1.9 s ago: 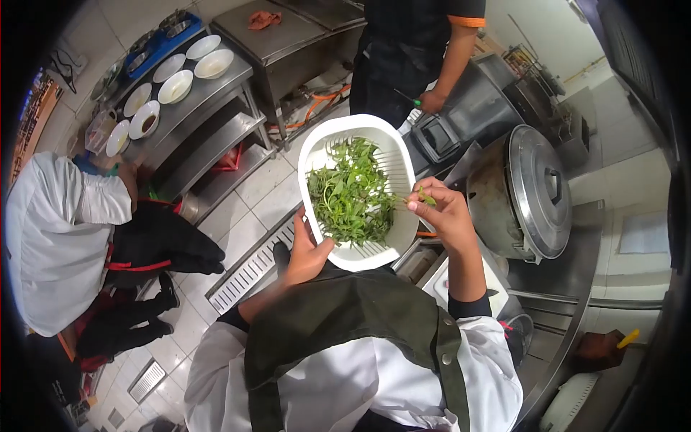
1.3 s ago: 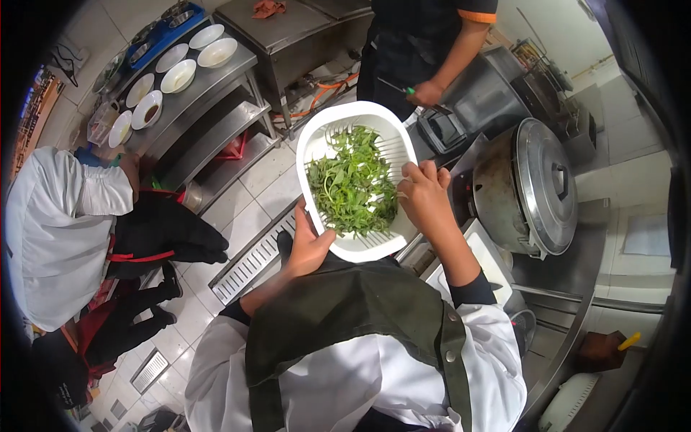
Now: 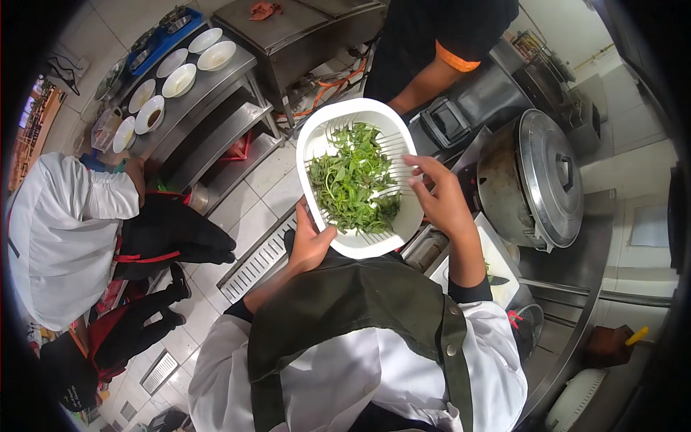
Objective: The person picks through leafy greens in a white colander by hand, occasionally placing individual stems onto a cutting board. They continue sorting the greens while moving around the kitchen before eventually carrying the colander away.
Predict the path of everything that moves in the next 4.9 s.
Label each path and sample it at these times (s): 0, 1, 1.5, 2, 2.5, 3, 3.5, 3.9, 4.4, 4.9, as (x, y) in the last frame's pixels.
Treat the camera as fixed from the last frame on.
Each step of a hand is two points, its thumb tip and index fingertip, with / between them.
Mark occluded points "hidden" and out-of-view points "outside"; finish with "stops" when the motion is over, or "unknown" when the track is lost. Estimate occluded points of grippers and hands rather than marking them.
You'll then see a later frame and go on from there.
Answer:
leafy green sprig: hidden hidden hidden hidden hidden hidden hidden hidden (376, 173) (389, 182)
right hand: (410, 183)/(403, 160) (397, 162)/(389, 152) (404, 164)/(396, 148) (369, 188)/(354, 177) (367, 199)/(355, 184) (401, 175)/(393, 157) (352, 198)/(348, 195) (350, 199)/(347, 195) (388, 168)/(383, 168) (405, 166)/(394, 164)

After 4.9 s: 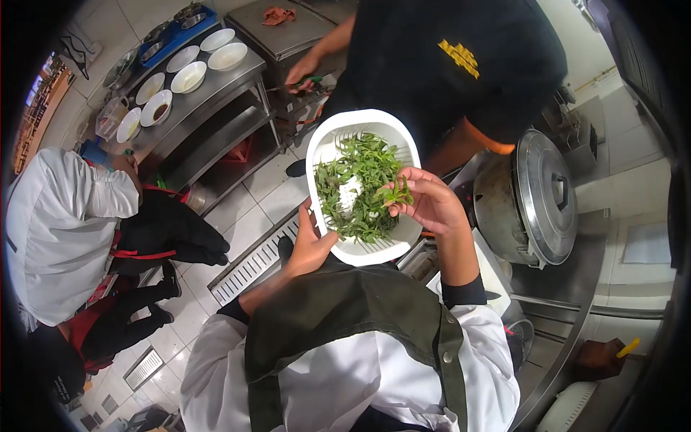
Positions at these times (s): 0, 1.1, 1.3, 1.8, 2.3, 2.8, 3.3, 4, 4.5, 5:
white plastic colander: (364, 187) (394, 214) (403, 259) (391, 286) stops
pile of leafy greens: (357, 188) (390, 214) (398, 257) (380, 280) (382, 286) stops
leafy green sprig: (395, 195) (451, 236) (458, 268) (421, 266) (405, 254) (384, 262) (381, 268) (396, 237) (462, 221) (457, 213)
left hand: (335, 232)/(317, 197) (352, 222)/(365, 189) (368, 219)/(397, 201) (400, 231)/(416, 226) (398, 248)/(404, 251) (389, 248)/(393, 252) (382, 255)/(385, 259) (396, 229)/(396, 233) (465, 215)/(461, 214) (463, 203)/(461, 194)
right hand: (412, 181)/(401, 179) (462, 251)/(462, 247) (465, 285)/(466, 280) (415, 278)/(422, 275) (395, 267)/(401, 264) (392, 275)/(391, 273) (391, 275)/(394, 273) (395, 322)/(398, 331) (406, 318)/(410, 323) (405, 317)/(410, 320)

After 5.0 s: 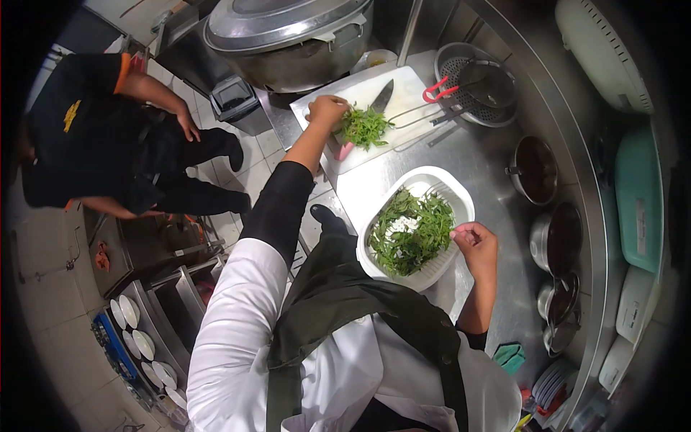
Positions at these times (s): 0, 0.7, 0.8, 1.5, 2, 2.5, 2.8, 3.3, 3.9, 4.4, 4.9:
white plastic colander: (416, 228) (416, 228) (416, 229) (284, 233) (286, 260) (283, 266) (275, 268) (268, 277) (252, 297) (249, 319) (269, 292)
pile of leafy greens: (410, 232) (411, 228) (411, 229) (280, 233) (288, 259) (279, 269) (272, 270) (269, 281) (267, 317) (265, 337) (284, 303)
left hand: (349, 106)/(337, 104) (376, 259)/(366, 237) (376, 256)/(371, 233) (278, 300)/(270, 279) (290, 327)/(277, 305) (289, 334)/(272, 314) (301, 335)/(266, 319) (304, 339)/(278, 326) (296, 353)/(267, 344) (295, 369)/(256, 362) (298, 348)/(271, 333)
right hand: (453, 236)/(458, 232) (389, 280)/(384, 264) (396, 282)/(389, 271) (282, 276)/(264, 260) (311, 290)/(296, 278) (290, 291)/(272, 274) (318, 331)/(297, 334) (287, 326)/(261, 325) (236, 326)/(211, 315) (239, 338)/(224, 338) (265, 296)/(233, 287)

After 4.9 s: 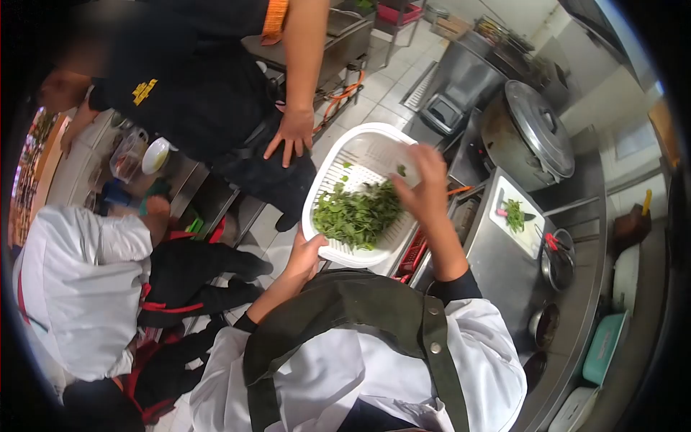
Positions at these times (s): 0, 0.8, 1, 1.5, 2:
white plastic colander: (365, 195) (255, 360) (229, 410) outside outside
pile of leafy greens: (356, 214) (271, 371) (247, 417) outside outside
left hand: (327, 242)/(322, 216) (219, 402)/(238, 374) outside/(234, 428) outside outside
right hand: (399, 176)/(407, 148) (262, 303)/(243, 295) (212, 368)/(198, 363) outside outside

